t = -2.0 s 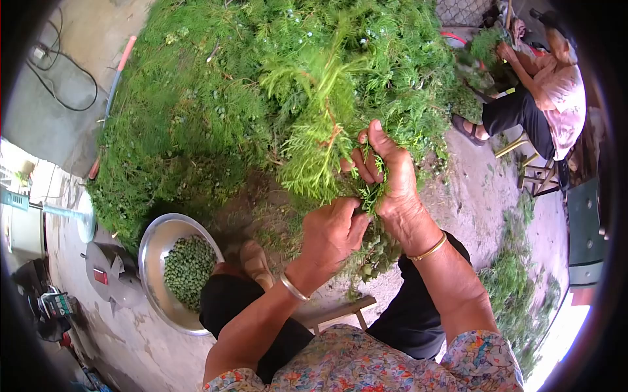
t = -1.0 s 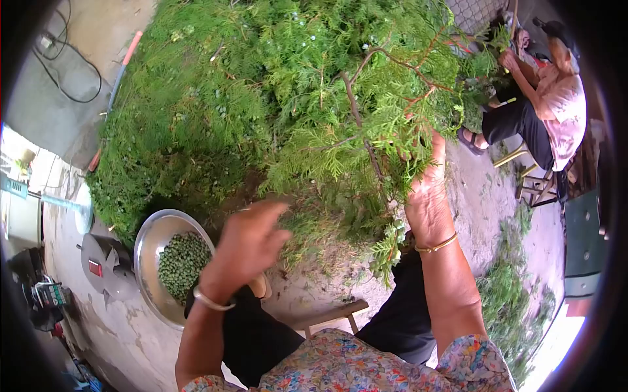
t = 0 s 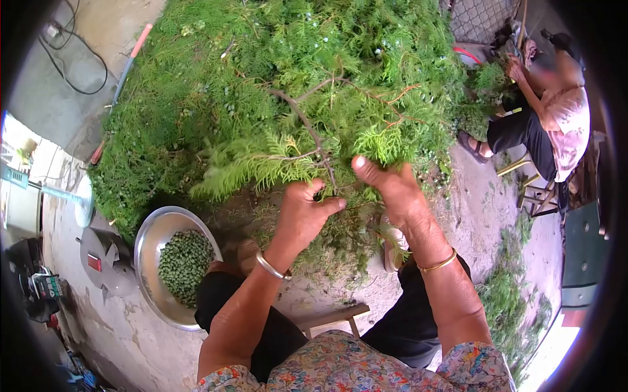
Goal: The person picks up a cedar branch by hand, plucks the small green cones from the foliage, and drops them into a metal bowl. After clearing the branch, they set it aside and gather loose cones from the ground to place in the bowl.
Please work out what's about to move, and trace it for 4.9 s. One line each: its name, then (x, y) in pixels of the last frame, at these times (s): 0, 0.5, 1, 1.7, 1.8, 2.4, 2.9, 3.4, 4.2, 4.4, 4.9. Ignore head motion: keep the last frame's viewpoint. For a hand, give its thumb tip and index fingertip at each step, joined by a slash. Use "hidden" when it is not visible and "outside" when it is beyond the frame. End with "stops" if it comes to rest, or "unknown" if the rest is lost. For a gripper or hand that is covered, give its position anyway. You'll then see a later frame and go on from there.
leafy cedar branch: (326, 157) (323, 166) (348, 142) (354, 137) (359, 136) (369, 131) (367, 133) (352, 140) (393, 117) (393, 119) (382, 126)
left hand: (342, 203)/(331, 202) (312, 182)/(315, 184) (281, 188)/(282, 185) (307, 203)/(312, 207) (313, 207)/(316, 206) (329, 207)/(321, 182) (332, 209)/(328, 191) (321, 201)/(321, 196) (283, 170)/(275, 155) (276, 158)/(272, 149) (219, 154)/(225, 158)
right hand: (356, 160)/(364, 171) (334, 194)/(368, 187) (353, 172)/(351, 174) (360, 161)/(357, 170) (364, 159)/(361, 170) (376, 153)/(367, 168) (371, 160)/(373, 174) (361, 163)/(362, 175) (412, 134)/(400, 148) (408, 135)/(398, 152) (399, 150)/(394, 169)

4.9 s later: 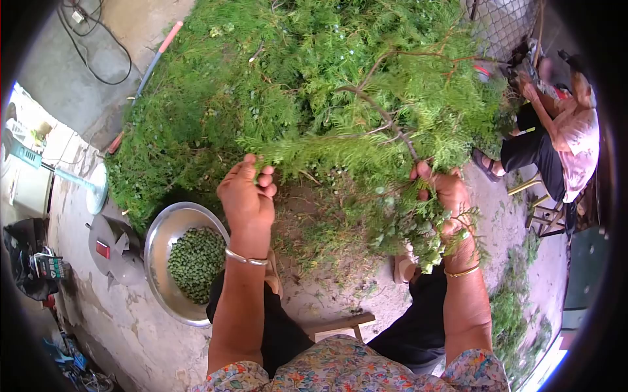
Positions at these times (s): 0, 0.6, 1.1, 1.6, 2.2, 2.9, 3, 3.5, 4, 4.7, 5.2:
leafy cedar branch: (405, 140) (419, 133) (410, 136) (398, 141) (431, 131) (420, 134) (419, 134) (432, 132) (410, 136) (389, 149) (417, 145)
handful of small green cones: (259, 174) (269, 181) (278, 185) (285, 188) (271, 183) (292, 186) (284, 186) (306, 202) (327, 193) (322, 196) (320, 198)
left hand: (251, 154)/(256, 159) (269, 158)/(276, 159) (297, 171)/(297, 169) (278, 168)/(281, 169) (258, 159)/(274, 164) (298, 164)/(294, 164) (290, 164)/(286, 164) (308, 179)/(309, 187) (331, 173)/(340, 172) (365, 194)/(366, 184) (327, 171)/(324, 167)
right hand: (420, 163)/(413, 180) (436, 150)/(429, 166) (426, 154)/(418, 173) (414, 161)/(409, 180) (444, 144)/(434, 162) (431, 150)/(421, 166) (431, 151)/(422, 168) (444, 141)/(433, 161) (416, 157)/(411, 172) (382, 180)/(383, 170) (412, 161)/(416, 179)

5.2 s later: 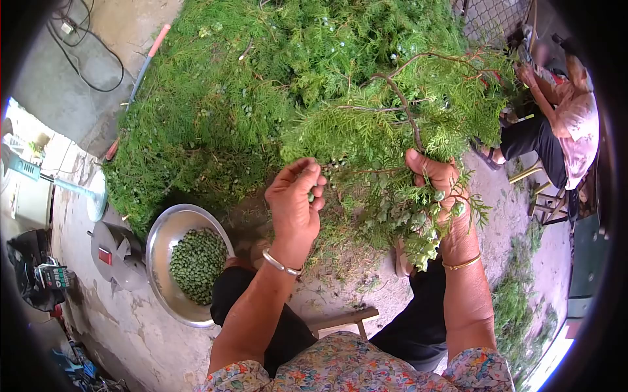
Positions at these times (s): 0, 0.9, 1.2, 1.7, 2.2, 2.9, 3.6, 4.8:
leafy cedar branch: (410, 135) (398, 142) (401, 142) (421, 130) (390, 137) (373, 145) (404, 133) (406, 135)
handful of small green cones: (311, 195) (280, 177) (277, 176) (232, 173) (310, 194) (333, 203) (288, 201) (328, 235)
left hand: (317, 166)/(314, 163) (277, 149)/(278, 149) (272, 149)/(272, 149) (221, 152)/(235, 155) (337, 194)/(335, 183) (353, 206)/(350, 199) (287, 181)/(303, 176) (342, 212)/(354, 209)
right hand: (405, 152)/(411, 170) (397, 165)/(407, 185) (397, 167)/(408, 185) (423, 140)/(421, 162) (392, 152)/(390, 170) (377, 163)/(378, 186) (410, 148)/(402, 162) (406, 152)/(403, 171)

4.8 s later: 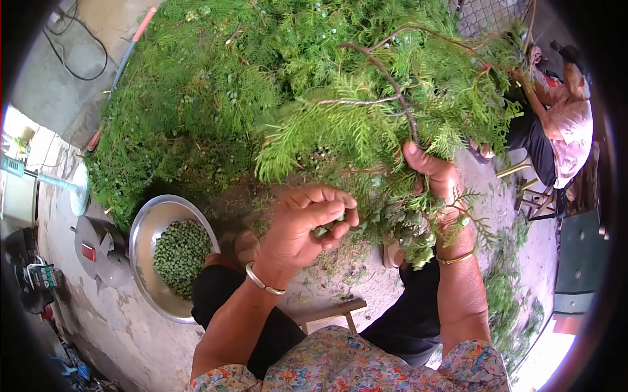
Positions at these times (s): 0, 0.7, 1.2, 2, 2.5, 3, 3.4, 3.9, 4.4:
leafy cedar branch: (404, 125) (377, 137) (404, 119) (413, 115) (413, 111) (395, 122) (386, 125) (381, 128) (421, 120)
handful of small green cones: (322, 230) (335, 218) (327, 231) hidden hidden hidden hidden hidden hidden
handful of small green cones: hidden hidden hidden hidden (332, 134) (312, 166) (303, 191) (311, 184) (319, 178)
left hand: (337, 205)/(350, 202) (349, 185)/(350, 195) (346, 206)/(355, 205) (179, 240)/(169, 231) (332, 171)/(330, 141) (290, 154)/(302, 145) (311, 171)/(309, 153) (268, 154)/(266, 149) (280, 143)/(333, 151)
right hand: (405, 142)/(400, 163) (371, 161)/(374, 176) (406, 136)/(401, 149) (424, 128)/(410, 139) (421, 126)/(410, 139) (398, 144)/(396, 158) (389, 145)/(382, 166) (393, 167)/(382, 166) (434, 123)/(428, 139)

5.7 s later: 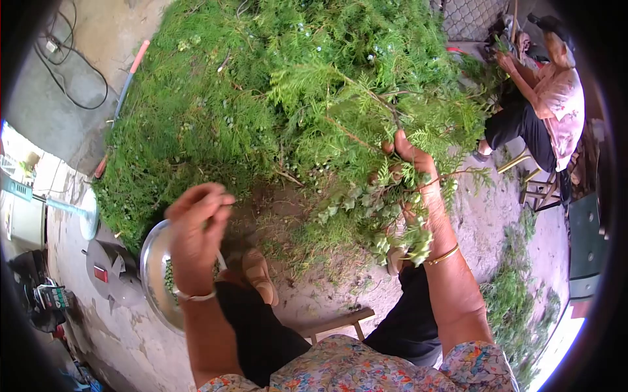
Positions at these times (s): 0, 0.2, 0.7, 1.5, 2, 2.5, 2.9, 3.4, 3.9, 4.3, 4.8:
leafy cedar branch: (388, 132) (384, 130) (369, 129) (358, 146) (346, 141) (366, 122) (364, 127) (369, 129) (376, 124) (398, 113) (393, 117)
handful of small green cones: hidden hidden hidden hidden hidden hidden hidden hidden hidden (237, 181) (269, 207)
left hand: (217, 199)/(219, 193) (161, 253)/(160, 249) (263, 220)/(254, 193) (321, 219)/(316, 209) (283, 193)/(285, 189) (281, 190)/(263, 174) (306, 197)/(286, 180) (300, 196)/(289, 184) (301, 187)/(298, 183) (229, 168)/(247, 167) (263, 177)/(280, 184)
right hand: (401, 130)/(390, 149) (408, 128)/(397, 144) (380, 129)/(368, 144) (346, 176)/(356, 166) (347, 171)/(357, 163) (363, 150)/(374, 153) (361, 152)/(367, 154) (363, 154)/(369, 147) (372, 149)/(373, 157) (399, 135)/(394, 142) (394, 138)/(394, 145)

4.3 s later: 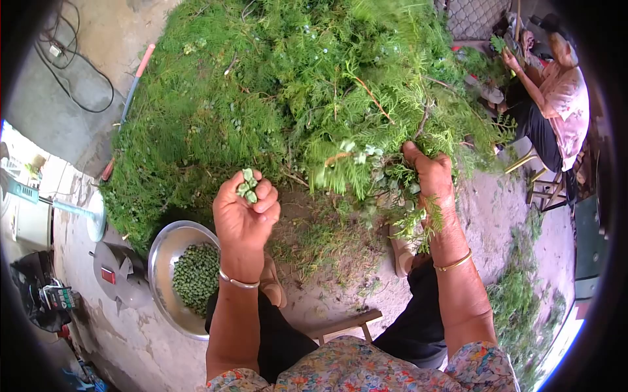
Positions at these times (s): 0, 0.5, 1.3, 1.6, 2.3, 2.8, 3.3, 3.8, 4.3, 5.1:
leafy cedar branch: (407, 118) (402, 122) (394, 127) (397, 126) (393, 129) (355, 142) (354, 145) (355, 144) (372, 131) (367, 137)
handful of small green cones: (247, 186) (280, 212) (289, 216) (276, 212) (237, 200) hidden hidden hidden (297, 220) hidden
left hand: (239, 174)/(257, 173) (273, 183)/(291, 189) (293, 185)/(298, 192) (295, 186)/(297, 187) (239, 174)/(245, 164) (326, 208)/(320, 200) (334, 215)/(321, 204) (338, 213)/(329, 206) (309, 193)/(314, 193) (316, 199)/(316, 207)
right hand: (408, 139)/(403, 146) (403, 142)/(403, 149) (396, 149)/(395, 151) (395, 149)/(393, 150) (389, 152)/(387, 159) (359, 177)/(367, 186) (358, 180)/(365, 186) (362, 179)/(368, 182) (372, 160)/(369, 159) (368, 167)/(366, 166)

